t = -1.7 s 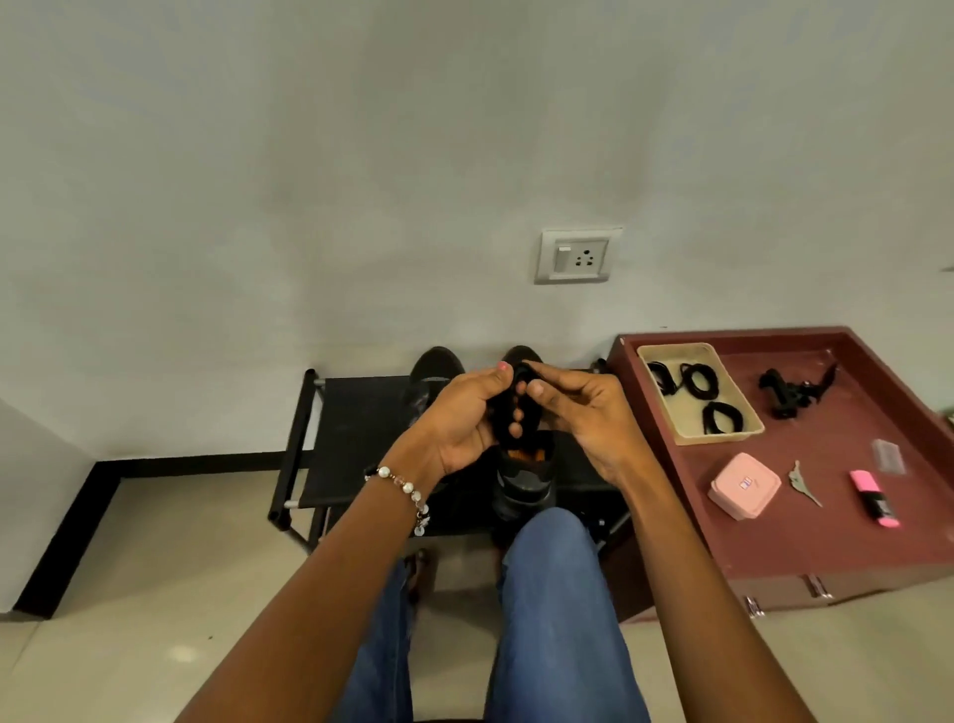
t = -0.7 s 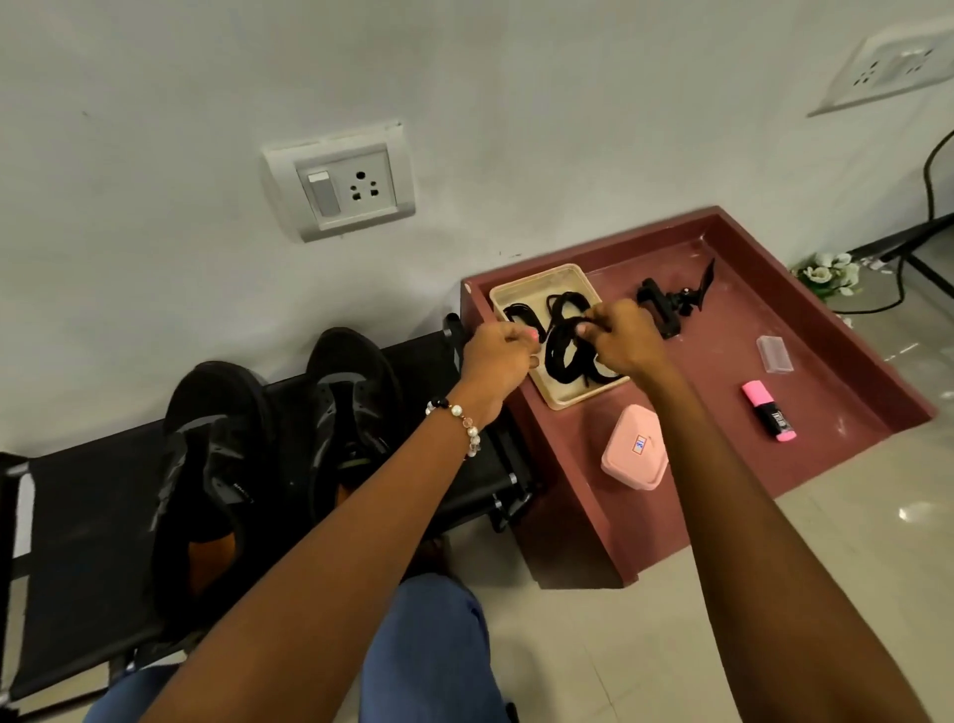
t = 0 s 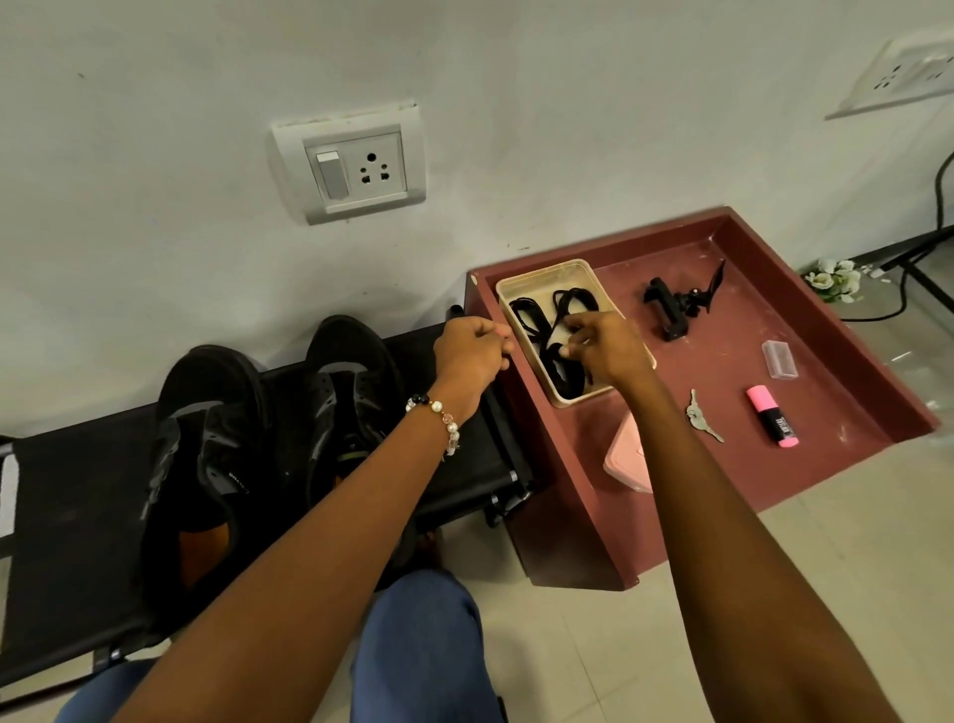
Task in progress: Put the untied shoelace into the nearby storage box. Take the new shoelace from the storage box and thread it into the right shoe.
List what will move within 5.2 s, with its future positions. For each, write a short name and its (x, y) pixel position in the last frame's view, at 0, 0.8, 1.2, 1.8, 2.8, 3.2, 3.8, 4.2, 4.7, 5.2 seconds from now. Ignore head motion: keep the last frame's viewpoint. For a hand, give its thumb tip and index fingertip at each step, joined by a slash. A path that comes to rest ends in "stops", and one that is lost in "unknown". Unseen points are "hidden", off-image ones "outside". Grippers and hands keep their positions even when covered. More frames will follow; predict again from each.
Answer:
thin black shoelace: (575, 304) (570, 299) (563, 258) (375, 327) (347, 364) (333, 393) (350, 374) (342, 377) stops
left hand: (499, 330)/(513, 330) (474, 309)/(487, 309) (486, 286)/(478, 263) (185, 349)/(243, 386) (246, 405)/(265, 391) (302, 404)/(281, 367) (342, 397)/(315, 372) (323, 394)/(308, 372) (310, 381)/(312, 368) (310, 381)/(308, 366)
right hand: (564, 350)/(570, 323) (559, 302)/(573, 312) (564, 244)/(577, 256) (344, 294)/(358, 324) (369, 366)/(357, 367) (318, 415)/(310, 390) (345, 372)/(348, 363) (336, 375)/(336, 377) (344, 377)/(330, 387) (340, 378)/(326, 384)

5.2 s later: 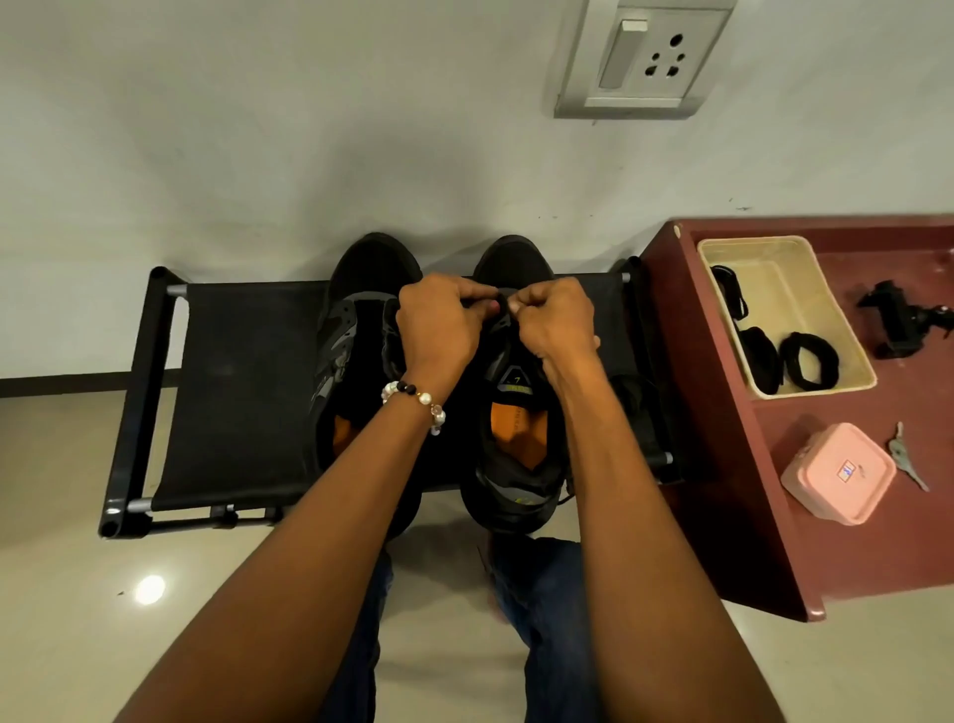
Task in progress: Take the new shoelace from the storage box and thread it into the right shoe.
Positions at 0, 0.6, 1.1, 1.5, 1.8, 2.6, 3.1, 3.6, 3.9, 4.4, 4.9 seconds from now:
thin black shoelace: (504, 301) (502, 301) (503, 300) (491, 294) (469, 283) (442, 220) (499, 310) (534, 278) (566, 257) (563, 272) (564, 278)
left hand: (491, 299)/(491, 282) (493, 298)/(489, 286) (490, 276)/(487, 288) (454, 255)/(467, 270) (429, 188)/(436, 199) (382, 152)/(392, 160) (491, 303)/(480, 306) (517, 255)/(513, 222) (531, 258)/(532, 258) (551, 271)/(553, 267) (566, 289)/(572, 252)
right hand: (511, 304)/(498, 307) (513, 302)/(502, 297) (514, 306)/(506, 297) (517, 309)/(512, 311) (517, 307)/(514, 315) (518, 304)/(514, 310) (521, 303)/(517, 315) (536, 267)/(546, 299) (591, 257)/(587, 285) (571, 268)/(573, 291) (558, 271)/(557, 296)

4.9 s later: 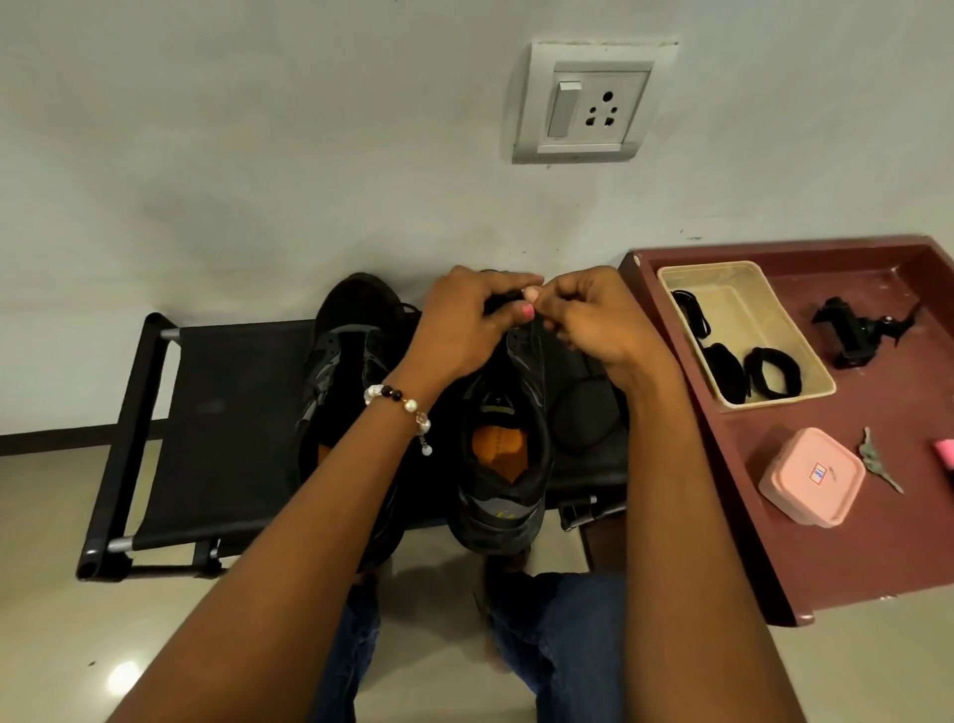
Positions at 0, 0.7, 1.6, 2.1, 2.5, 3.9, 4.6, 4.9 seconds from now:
thin black shoelace: (531, 298) (523, 298) (487, 275) (523, 306) (506, 324) (513, 334) (522, 332) (564, 300)
left hand: (533, 308)/(537, 276) (511, 304)/(519, 291) (411, 249)/(419, 256) (515, 307)/(519, 287) (499, 311)/(501, 312) (497, 333)/(505, 332) (513, 337)/(516, 334) (458, 315)/(462, 277)
right hand: (525, 292)/(525, 315) (528, 290)/(529, 312) (562, 287)/(552, 307) (518, 306)/(516, 318) (494, 355)/(520, 345) (522, 332)/(521, 330) (535, 321)/(537, 341) (614, 284)/(599, 282)

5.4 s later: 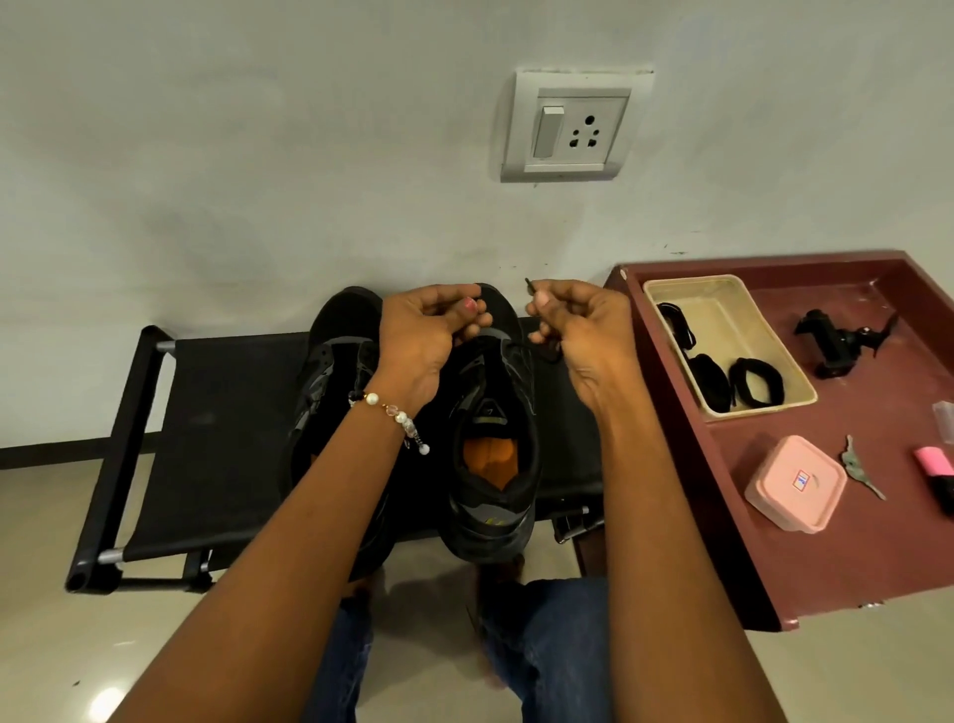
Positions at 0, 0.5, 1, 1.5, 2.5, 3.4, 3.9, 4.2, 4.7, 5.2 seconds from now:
thin black shoelace: (532, 295) (483, 303) (481, 285) (522, 91) (502, 206) (572, 28) (513, 225) (524, 144) (502, 170) (509, 256)
left hand: (474, 306)/(480, 297) (478, 303)/(476, 287) (470, 241)/(485, 227) outside (532, 390)/(489, 399) (541, 152)/(573, 173) (515, 127)/(550, 142) outside outside (480, 255)/(443, 252)
right hand: (538, 298)/(533, 290) (479, 312)/(501, 300) (463, 373)/(521, 312) (449, 340)/(517, 268) (515, 194)/(505, 191) outside (453, 381)/(518, 356) (465, 387)/(522, 356) (484, 280)/(517, 250) (525, 272)/(515, 272)

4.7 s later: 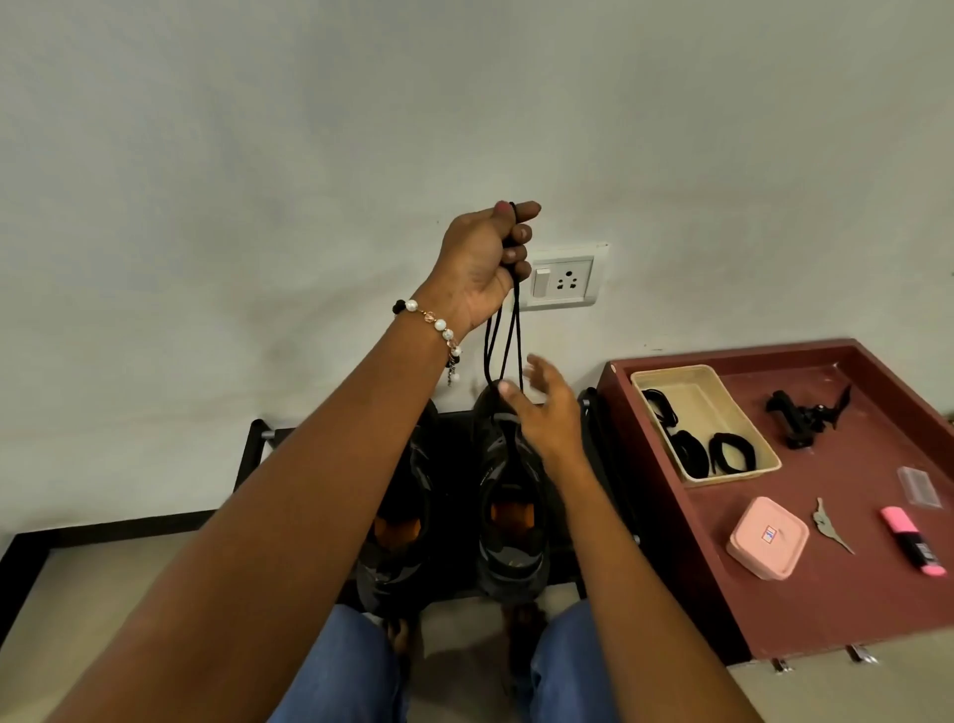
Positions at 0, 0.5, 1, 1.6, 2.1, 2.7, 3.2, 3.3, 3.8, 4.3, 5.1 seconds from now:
thin black shoelace: (507, 325) (517, 367) (566, 419) (562, 403) (501, 414) (503, 412) (503, 430) (503, 432) (503, 435) (497, 430) (435, 400)
left hand: (504, 212)/(536, 218) (497, 367)/(472, 365) (488, 409)/(490, 418) (484, 400)/(483, 408) (487, 409)/(490, 397) (495, 407)/(491, 411) (505, 456)/(494, 429) (505, 453)/(491, 426) (505, 442)/(496, 422) (488, 418)/(484, 422) (386, 364)/(399, 369)
right hand: (500, 384)/(524, 361) (529, 378)/(522, 378) (589, 407)/(587, 408) (619, 402)/(610, 411) (505, 411)/(502, 406) (506, 415)/(505, 405) (510, 422)/(510, 426) (512, 424)/(510, 432) (509, 433)/(501, 441) (502, 426)/(504, 450) (533, 470)/(550, 469)

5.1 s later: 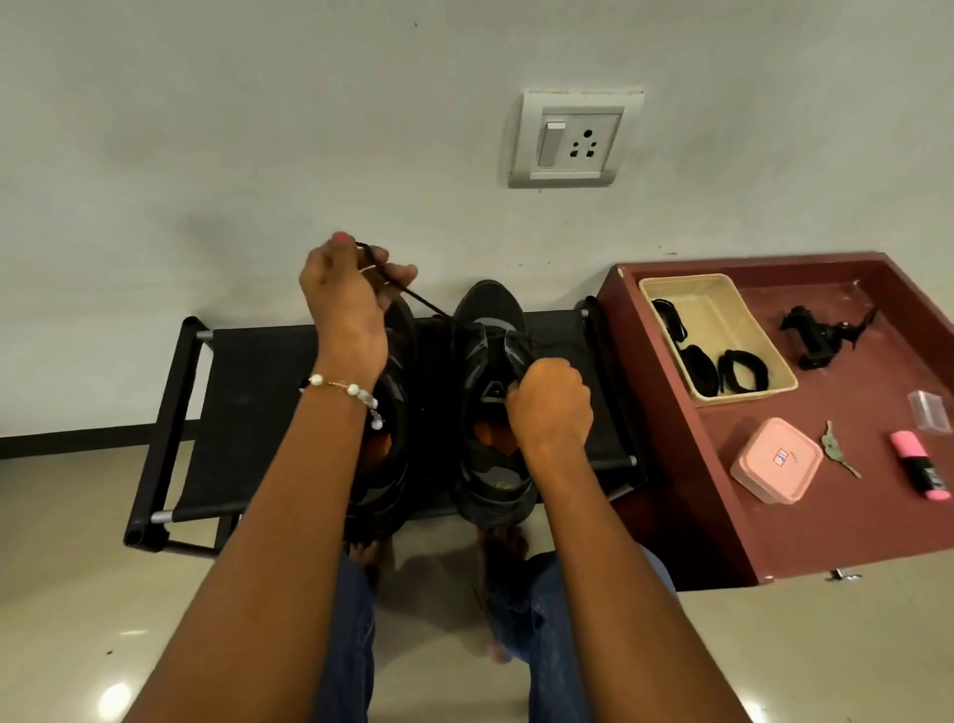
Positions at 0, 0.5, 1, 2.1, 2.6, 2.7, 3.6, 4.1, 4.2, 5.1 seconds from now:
thin black shoelace: (410, 291) (472, 336) (449, 322) (456, 308) (459, 320) (463, 324) (474, 330) (454, 274) (460, 270) (462, 270)
left hand: (345, 239)/(363, 247) (461, 333)/(441, 351) (438, 276)/(442, 290) (471, 305)/(461, 305) (445, 311)/(451, 323) (449, 313)/(456, 325) (462, 318)/(449, 338) (438, 226)/(455, 227) (438, 226)/(457, 220) (391, 263)/(388, 243)
right hand: (525, 382)/(544, 382) (512, 389)/(522, 393) (513, 390)/(519, 394) (510, 388)/(518, 393) (517, 388)/(522, 393) (518, 389)/(524, 393) (517, 386)/(522, 392) (496, 315)/(507, 295) (459, 328)/(474, 293) (539, 293)/(529, 294)

